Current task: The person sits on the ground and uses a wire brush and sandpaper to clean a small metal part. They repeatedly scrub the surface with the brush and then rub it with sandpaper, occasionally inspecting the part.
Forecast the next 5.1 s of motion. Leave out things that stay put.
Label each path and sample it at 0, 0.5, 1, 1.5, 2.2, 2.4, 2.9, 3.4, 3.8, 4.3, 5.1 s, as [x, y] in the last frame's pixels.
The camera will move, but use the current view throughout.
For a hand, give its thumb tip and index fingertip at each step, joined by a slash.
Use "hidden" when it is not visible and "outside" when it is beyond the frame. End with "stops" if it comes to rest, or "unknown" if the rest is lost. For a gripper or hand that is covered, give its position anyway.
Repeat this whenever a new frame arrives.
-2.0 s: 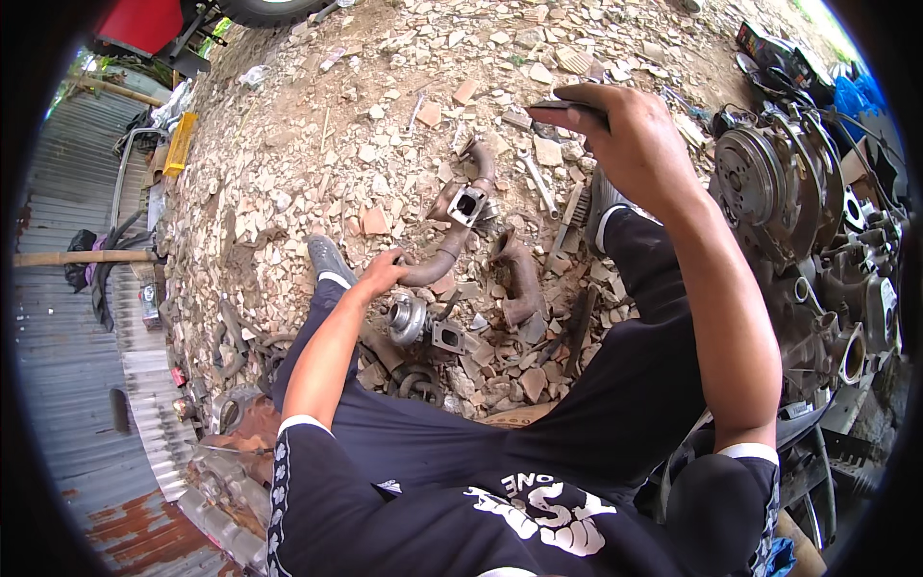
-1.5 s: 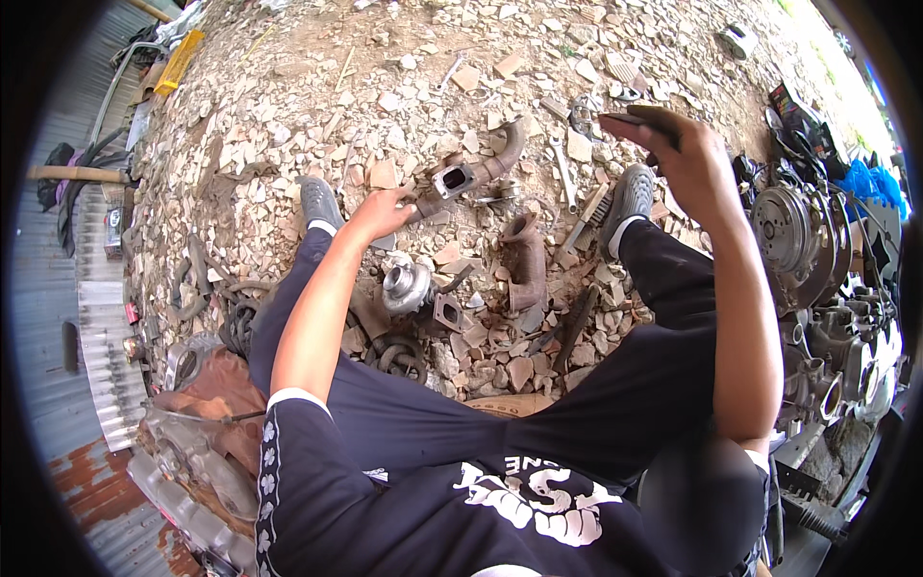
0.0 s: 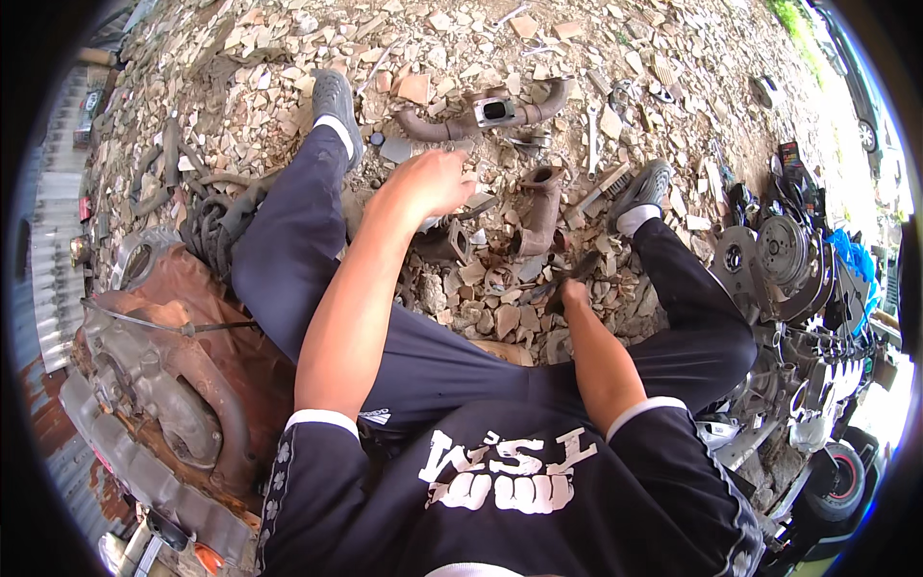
wooden-handled wire brush: [574, 280] [468, 255] [457, 254] [460, 262] [474, 263] [464, 272] [461, 258] [461, 256] [451, 257] [450, 254] [558, 222]
silver and rust turbocharger: [440, 228] [415, 228] [418, 227] [422, 229] [428, 228] [415, 232] [415, 222] [412, 222] [409, 221] [407, 222] [417, 220]
left hand: [474, 189]/[457, 157] [412, 201]/[397, 189] [415, 197]/[401, 189] [418, 197]/[404, 189] [421, 196]/[410, 191] [408, 202]/[397, 199] [406, 190]/[390, 191] [403, 187]/[391, 188] [400, 192]/[386, 193] [400, 190]/[388, 190] [406, 183]/[390, 174]
right hand: [563, 277]/[563, 284] [467, 285]/[488, 263] [444, 285]/[471, 255] [450, 289]/[477, 257] [463, 289]/[486, 262] [454, 302]/[475, 276] [450, 288]/[472, 262] [444, 276]/[473, 251] [433, 282]/[460, 261] [423, 272]/[455, 261] [547, 239]/[549, 218]

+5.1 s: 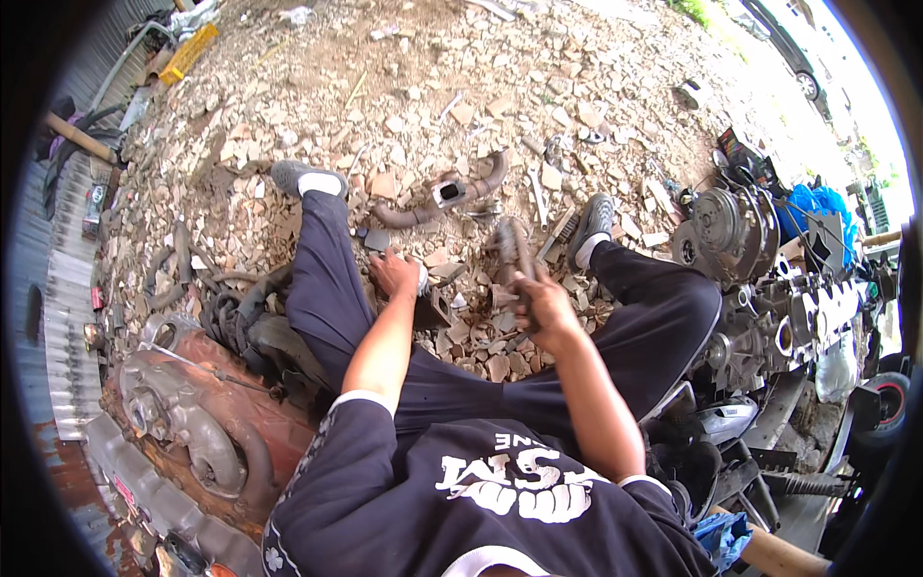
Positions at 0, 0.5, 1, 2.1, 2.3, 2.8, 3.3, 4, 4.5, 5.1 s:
rusty curved exhaust manifold: [448, 193] [448, 193] [448, 193] [428, 213] [436, 213] [440, 211] [456, 212] [460, 210] stops
wooden-handled wire brush: [522, 260] [587, 138] [569, 133] [606, 139] [615, 141] [611, 147] [591, 163] [488, 233] stops
left hand: [407, 257]/[392, 251] [365, 271]/[367, 261] [366, 189]/[360, 187] [366, 211]/[350, 214] [378, 209]/[365, 207] [424, 202]/[422, 195] [454, 190]/[450, 188] [455, 187]/[449, 186] [458, 186]/[454, 186] [459, 182]/[458, 182]
right hand: [517, 275]/[520, 261] [588, 181]/[599, 146] [576, 162]/[589, 130] [620, 185]/[629, 146] [621, 181]/[631, 143] [616, 188]/[625, 154] [594, 195]/[599, 179] [483, 256]/[496, 240] [476, 258]/[494, 246] [475, 254]/[498, 236]

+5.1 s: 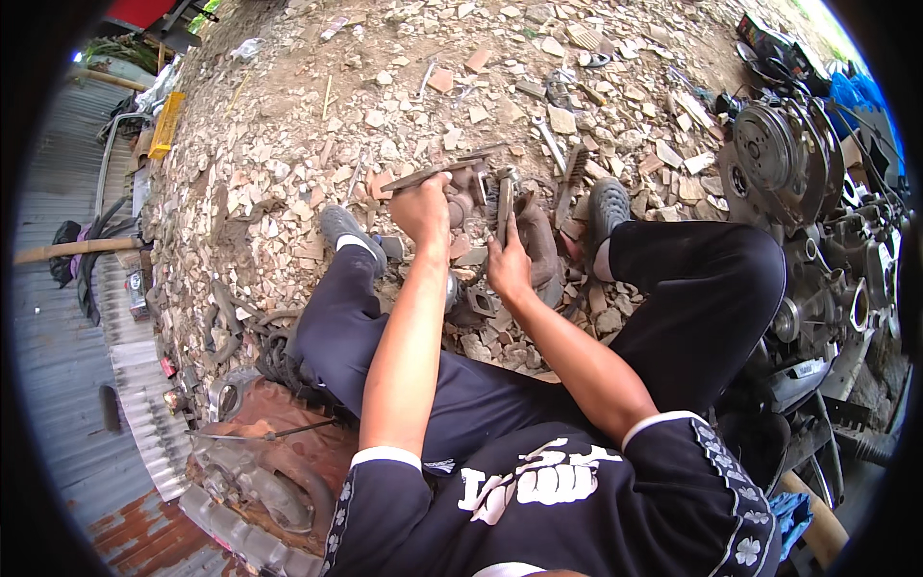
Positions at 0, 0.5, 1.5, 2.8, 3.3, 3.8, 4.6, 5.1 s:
wooden-handled wire brush: [503, 209] [501, 207] [491, 199] [496, 183] [488, 197] [490, 213] [491, 205] [508, 205]
left hand: [440, 175]/[438, 174] [433, 176]/[432, 176] [409, 200]/[406, 196] [421, 202]/[419, 201] [413, 208]/[408, 206] [416, 208]/[412, 204] [414, 209]/[412, 207] [422, 205]/[418, 202]
right hand: [490, 239]/[514, 210] [493, 234]/[514, 203] [480, 222]/[503, 192] [493, 234]/[514, 188] [489, 249]/[508, 200] [489, 261]/[510, 210] [490, 250]/[508, 203] [510, 239]/[526, 203]

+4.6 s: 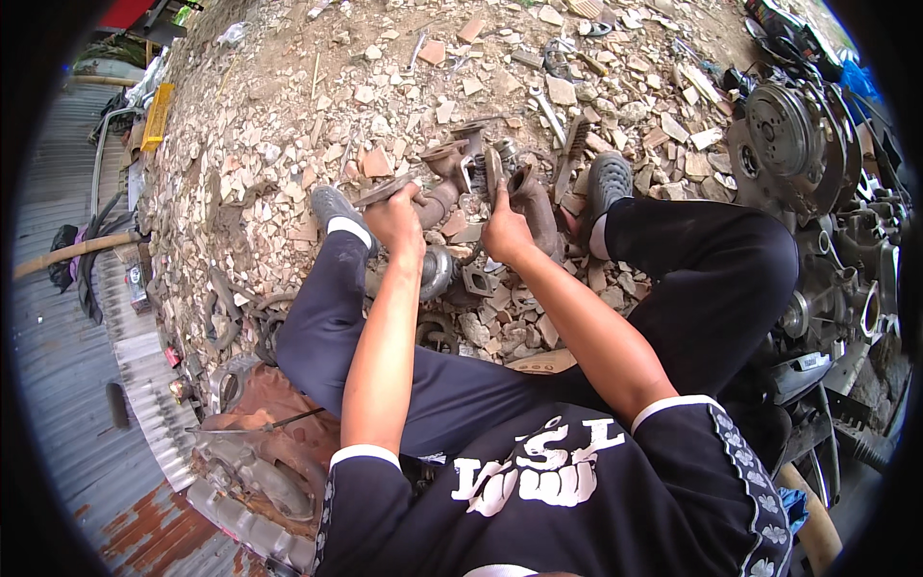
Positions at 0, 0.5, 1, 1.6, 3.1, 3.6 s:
wooden-handled wire brush: [493, 179] [511, 178] [501, 157] [481, 143] [494, 153] [500, 181]
right hand: [492, 226]/[512, 176] [513, 215]/[531, 177] [509, 186]/[513, 160] [497, 182]/[501, 154] [502, 192]/[508, 160] [501, 219]/[512, 186]

